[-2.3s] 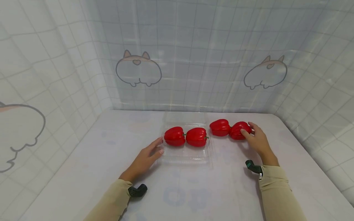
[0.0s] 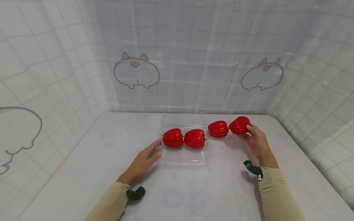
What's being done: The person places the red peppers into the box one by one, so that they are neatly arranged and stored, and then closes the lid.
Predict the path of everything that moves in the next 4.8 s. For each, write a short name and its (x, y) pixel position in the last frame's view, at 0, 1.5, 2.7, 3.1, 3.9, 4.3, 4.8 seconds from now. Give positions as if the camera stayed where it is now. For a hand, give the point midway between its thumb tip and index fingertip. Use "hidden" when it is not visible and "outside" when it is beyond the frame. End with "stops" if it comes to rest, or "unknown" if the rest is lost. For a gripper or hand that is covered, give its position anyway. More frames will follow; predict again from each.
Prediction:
red bell pepper: (240, 126) (225, 125) (210, 133) (207, 137) (200, 145) (198, 148) (197, 148)
right hand: (243, 123) (225, 121) (209, 130) (205, 135) (198, 145) (195, 148) (194, 147)

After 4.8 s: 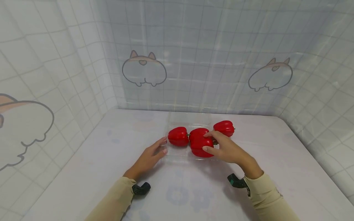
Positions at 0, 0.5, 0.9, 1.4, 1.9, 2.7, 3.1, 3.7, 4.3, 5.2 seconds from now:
right hand: (200, 146) (197, 149) (196, 149) (197, 149) (199, 151) (198, 150) (198, 149) (199, 149) (201, 148) (221, 129)

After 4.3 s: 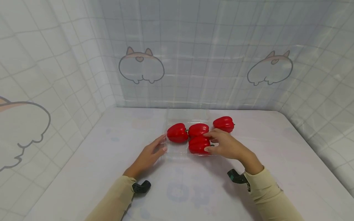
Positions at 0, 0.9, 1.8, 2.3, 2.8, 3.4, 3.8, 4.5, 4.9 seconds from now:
red bell pepper: (223, 124) (223, 124) (223, 124) (223, 125) (223, 125) (225, 124) (223, 122) (219, 121) (218, 120)
right hand: (200, 145) (220, 126) (228, 121) (224, 119) (223, 122) (225, 120) (225, 118) (220, 116) (218, 115)

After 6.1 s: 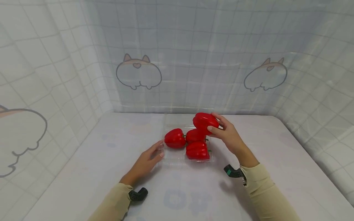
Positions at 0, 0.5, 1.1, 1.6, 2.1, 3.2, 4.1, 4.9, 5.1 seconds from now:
red bell pepper: (206, 123) (198, 127) (186, 137) (180, 143) (176, 149) stops
right hand: (205, 120) (197, 125) (182, 135) (176, 142) (172, 150) (172, 152) (172, 154) (199, 125) (204, 122)

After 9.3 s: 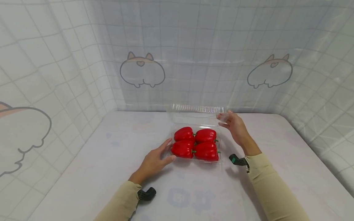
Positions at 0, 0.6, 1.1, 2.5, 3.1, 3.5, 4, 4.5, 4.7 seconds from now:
right hand: (219, 114) (217, 121) (213, 131) (210, 139) (210, 139) (212, 137) (213, 136) (222, 138) (221, 142)

